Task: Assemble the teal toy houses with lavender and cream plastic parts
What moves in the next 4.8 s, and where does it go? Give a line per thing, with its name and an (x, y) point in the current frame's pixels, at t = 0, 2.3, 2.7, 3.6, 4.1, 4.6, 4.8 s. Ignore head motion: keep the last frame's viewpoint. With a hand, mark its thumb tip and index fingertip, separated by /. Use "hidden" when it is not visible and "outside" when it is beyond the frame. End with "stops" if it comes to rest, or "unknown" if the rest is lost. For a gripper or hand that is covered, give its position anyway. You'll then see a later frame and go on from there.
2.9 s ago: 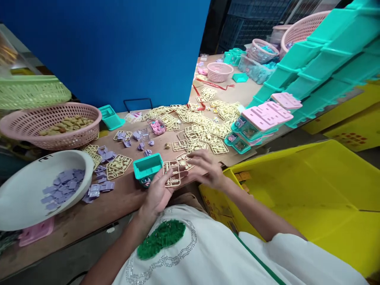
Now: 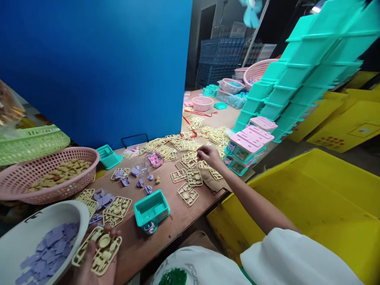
cream plastic parts frames stack: (100, 250) (110, 245) (111, 245) (125, 242) stops
left hand: (94, 233)/(99, 225) (88, 231)/(106, 217) (91, 235)/(106, 219) (112, 231)/(122, 219) (113, 230)/(124, 220) (115, 229)/(122, 218) (114, 229)/(123, 217)
right hand: (194, 152)/(196, 154) (179, 142)/(178, 136) (178, 152)/(176, 146) (143, 148)/(144, 146) (150, 142)/(149, 140) (164, 152)/(170, 151) (166, 150)/(169, 149)

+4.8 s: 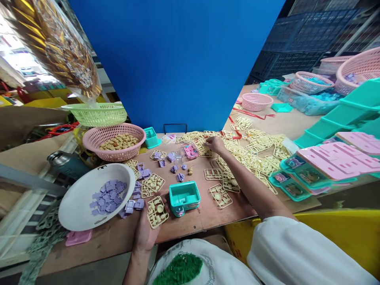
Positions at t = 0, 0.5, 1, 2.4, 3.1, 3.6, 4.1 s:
right hand: (202, 144)/(206, 145) (200, 147)/(203, 146) (202, 139)/(205, 144) (203, 149)/(203, 149) (209, 137)/(211, 145) (207, 140)/(209, 144) (205, 141)/(208, 143)

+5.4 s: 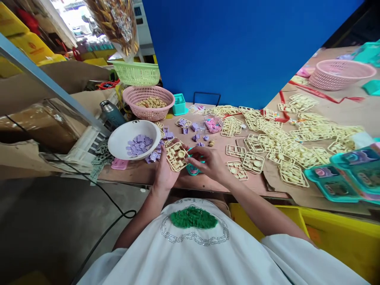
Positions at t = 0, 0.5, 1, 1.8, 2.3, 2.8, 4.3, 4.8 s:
cream plastic parts frames stack: (176, 155) (173, 157) (179, 159) (172, 165) stops
light green plastic basket: (137, 73) (137, 73) (137, 73) (137, 73) (131, 73) (134, 81) (144, 89) (144, 89)
cream plastic parts frame: (189, 157) (186, 148) hidden hidden hidden hidden hidden hidden
left hand: (163, 144)/(177, 138) (151, 145)/(171, 136) (161, 145)/(180, 142) (171, 159)/(173, 153) unknown
right hand: (182, 160)/(187, 160) (193, 151)/(197, 153) (199, 161)/(190, 159) (156, 99)/(142, 89) (141, 79)/(137, 72) (148, 101)/(152, 105) (151, 100)/(154, 100) (151, 97)/(155, 97)

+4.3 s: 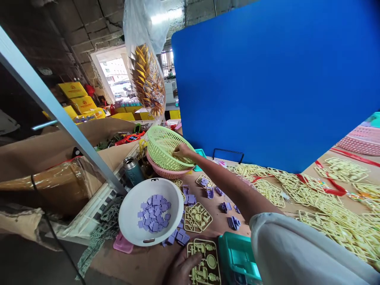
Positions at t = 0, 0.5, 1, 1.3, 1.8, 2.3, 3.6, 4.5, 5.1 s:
cream plastic parts frames stack: (204, 262) (204, 261) (203, 261) (202, 261) (202, 258) (196, 240) (215, 250) (206, 242) (251, 241)
cream plastic parts frame: hidden hidden hidden (187, 154) (186, 153) (216, 194) (231, 269) (248, 267) hidden
left hand: (199, 252)/(203, 233) (201, 252)/(205, 237) (201, 251)/(204, 238) (202, 252)/(206, 236) (202, 254)/(205, 238) (189, 236)/(196, 224) (193, 227)/(207, 214) (189, 227)/(203, 211) (258, 281)/(229, 220)
right hand: (172, 153)/(175, 152) (172, 151)/(176, 150) (179, 148)/(183, 149) (186, 145)/(188, 145) (185, 141)/(187, 143) (221, 196)/(225, 194) (233, 283)/(240, 263) outside (261, 251)/(255, 240)

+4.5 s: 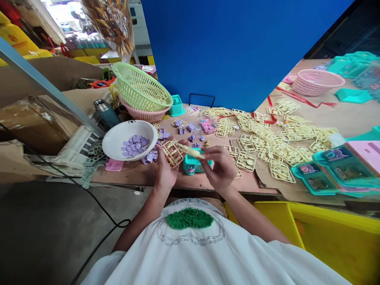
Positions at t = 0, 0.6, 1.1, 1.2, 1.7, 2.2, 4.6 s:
cream plastic parts frames stack: (172, 154) (201, 147) (196, 157) stops
left hand: (156, 140)/(170, 134) (197, 158)/(187, 136) (197, 165)/(190, 147) (196, 165)/(188, 148) (193, 165)/(186, 149) (194, 167)/(188, 147) (176, 165)/(174, 155)
right hand: (197, 158)/(201, 160) (203, 146)/(202, 143) (199, 156)/(194, 154) (199, 159)/(193, 153) (205, 166)/(200, 159) (202, 156)/(201, 159) (279, 97)/(279, 99)

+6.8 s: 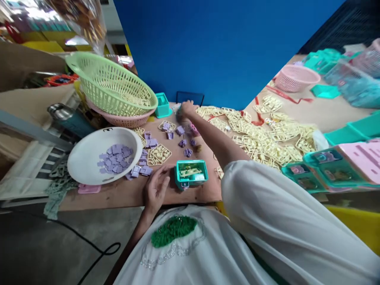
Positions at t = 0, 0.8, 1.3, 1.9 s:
small clear sticker packet: (179, 112) (183, 106) (185, 108) (205, 157)
left hand: (167, 177)/(166, 167) (167, 177)/(167, 169) (168, 178)/(168, 169) (195, 183)/(187, 166)
right hand: (177, 113)/(181, 108) (185, 103)/(184, 101) (187, 101)/(192, 106) (207, 154)/(206, 153)

